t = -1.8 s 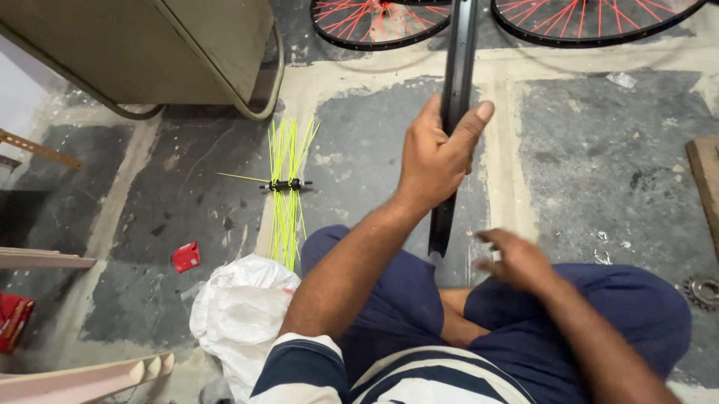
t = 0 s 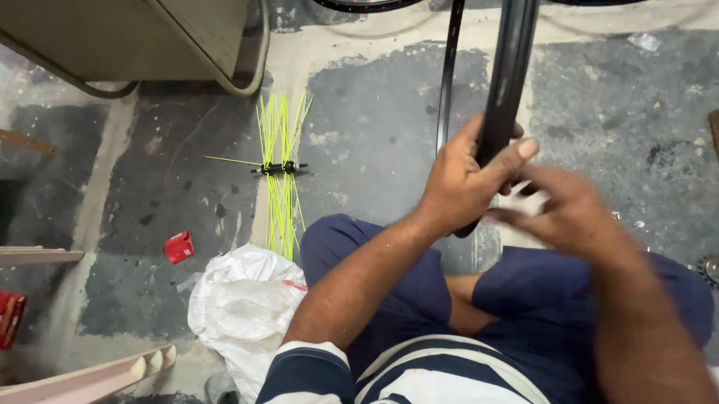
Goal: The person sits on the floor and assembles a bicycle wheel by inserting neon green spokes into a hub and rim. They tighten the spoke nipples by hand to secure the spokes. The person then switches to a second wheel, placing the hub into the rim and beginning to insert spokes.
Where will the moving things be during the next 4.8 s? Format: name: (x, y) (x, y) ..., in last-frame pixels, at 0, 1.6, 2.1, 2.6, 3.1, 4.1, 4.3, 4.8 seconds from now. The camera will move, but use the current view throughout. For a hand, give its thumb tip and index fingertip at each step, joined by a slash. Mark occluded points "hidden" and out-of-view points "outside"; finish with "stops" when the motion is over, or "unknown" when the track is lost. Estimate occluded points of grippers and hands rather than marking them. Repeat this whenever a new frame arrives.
black bicycle rim: (485, 95) (488, 157) (479, 161) (479, 164) (479, 155) (487, 171) stops
hub with neon green spokes: (280, 168) (287, 173) (283, 174) (278, 173) (258, 108) (442, 132) (450, 142) (471, 159)
left hand: (525, 146)/(516, 142) (293, 205)/(278, 197) (301, 205)/(277, 193) (291, 205)/(271, 191) (235, 146)/(226, 121) (436, 69)/(426, 64) (452, 74)/(430, 69) (474, 92)/(455, 88)
right hand: (504, 212)/(505, 185) (563, 197)/(595, 176) (556, 187)/(587, 167) (553, 190)/(586, 170) (550, 180)/(583, 163) (550, 157)/(552, 134) (515, 166)/(512, 133) (503, 160)/(492, 151)

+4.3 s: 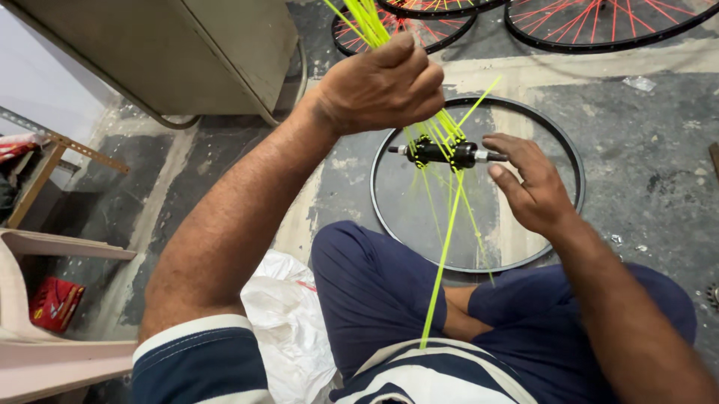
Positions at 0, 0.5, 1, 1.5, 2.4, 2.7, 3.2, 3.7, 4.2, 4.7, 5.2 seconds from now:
hub with neon green spokes: (442, 153) (457, 165) (467, 144) (481, 131) (475, 125) (477, 134) (473, 142) (502, 155) (462, 182) (483, 197) (492, 190)
left hand: (424, 87)/(406, 82) (440, 99)/(424, 96) (448, 82)/(430, 77) (467, 72)/(449, 70) (455, 73)/(433, 69) (455, 79)/(442, 68) (458, 73)/(442, 66) (497, 76)/(490, 65) (429, 131)/(426, 135) (478, 153)/(476, 151) (477, 241)/(460, 209)
right hand: (492, 170)/(486, 140) (494, 173)/(483, 165) (522, 154)/(517, 135) (479, 166)/(477, 158) (453, 184)/(466, 171) (480, 199)/(513, 185) (471, 213)/(528, 118) (496, 224)/(457, 175) (476, 243)/(485, 244) (468, 255)/(476, 259) (466, 257)/(469, 253)

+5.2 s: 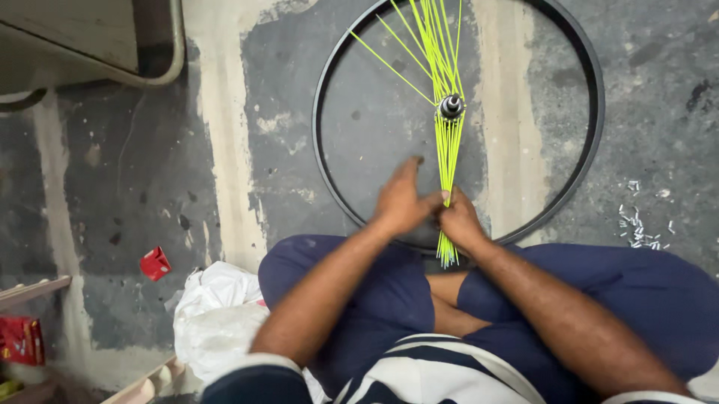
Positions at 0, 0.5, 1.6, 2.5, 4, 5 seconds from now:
hub with neon green spokes: (451, 108) (436, 104) (450, 107) stops
left hand: (445, 195)/(416, 153) (442, 180)/(441, 167) (442, 189)/(444, 178) (439, 184)/(425, 156) (446, 169)/(446, 152) (436, 163)/(432, 148)
right hand: (433, 206)/(435, 195) (456, 220)/(458, 211) (450, 153)/(448, 142) (425, 148)/(425, 150) (454, 135)/(456, 123) (453, 149)/(449, 141)

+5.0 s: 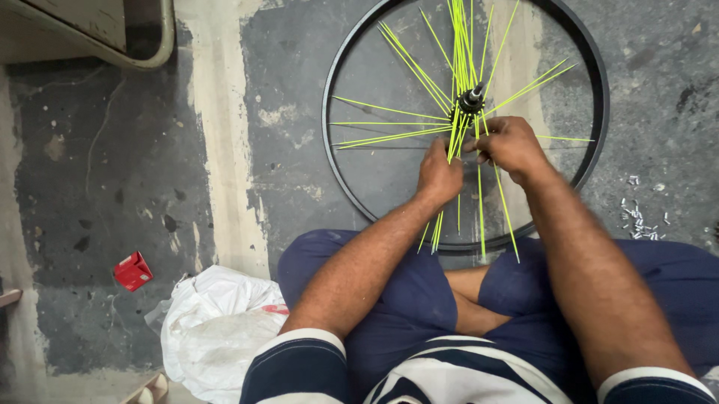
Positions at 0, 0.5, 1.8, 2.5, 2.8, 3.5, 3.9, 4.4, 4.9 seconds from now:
black bicycle rim: (465, 114) (465, 114) (465, 114) (465, 114) (465, 114) (464, 112) (475, 100) (485, 46) (491, 41)
hub with neon green spokes: (470, 103) (470, 105) (474, 101) (478, 93) (477, 93) (478, 87) (468, 83) (469, 88) (468, 89)
left hand: (454, 158)/(449, 143) (461, 155)/(454, 147) (453, 148)/(453, 136) (479, 153)/(458, 130) (484, 146)/(484, 150) (484, 159)/(475, 144) (486, 154)/(472, 138) (492, 155)/(474, 137) (498, 159)/(472, 149)
right hand: (475, 143)/(470, 136) (472, 142)/(472, 141) (486, 203)/(484, 198) (488, 190)/(479, 192) (479, 195)/(470, 196) (579, 159)/(589, 156) (603, 115)/(604, 119) (645, 115)/(651, 122) (659, 113)/(654, 131)

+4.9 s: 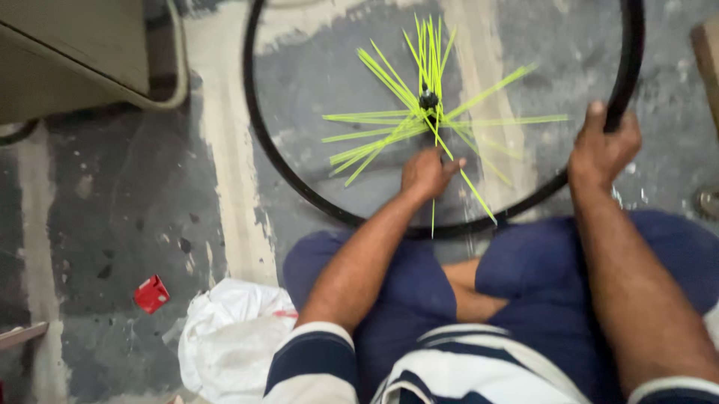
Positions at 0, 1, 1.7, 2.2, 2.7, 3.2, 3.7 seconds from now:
black bicycle rim: (443, 62) (438, 118) (466, 125) (468, 133) (475, 138) (471, 126) (441, 116)
hub with neon green spokes: (429, 104) (435, 100) (433, 100) (438, 110) (448, 121) (433, 103) (433, 103)
right hand: (595, 104)/(596, 122) (659, 120)/(649, 145) (671, 133)/(661, 153) (671, 134)/(660, 150) (673, 138)/(661, 151) (671, 139)/(657, 148) (667, 137)/(652, 143)

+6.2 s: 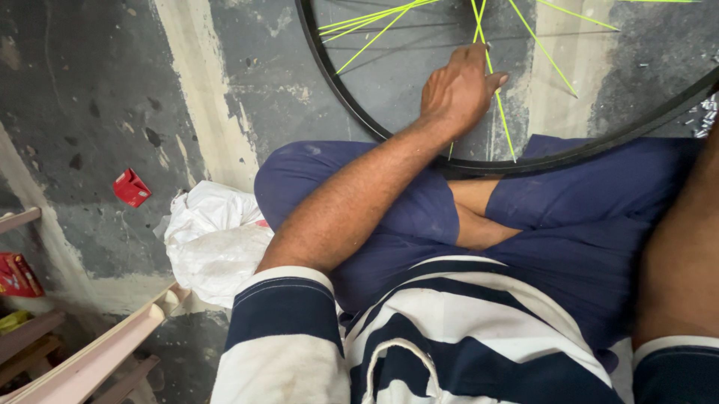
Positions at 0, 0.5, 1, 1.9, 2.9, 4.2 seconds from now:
hub with neon green spokes: (477, 4) outside outside outside outside outside
handful of silver spoke nipples: (704, 116) (704, 116) (704, 116) (704, 116) hidden outside
left hand: (503, 77)/(482, 45) (497, 80)/(477, 53) (484, 126)/(511, 79) (474, 114)/(509, 82) (475, 111)/(508, 79) (476, 92)/(513, 58)

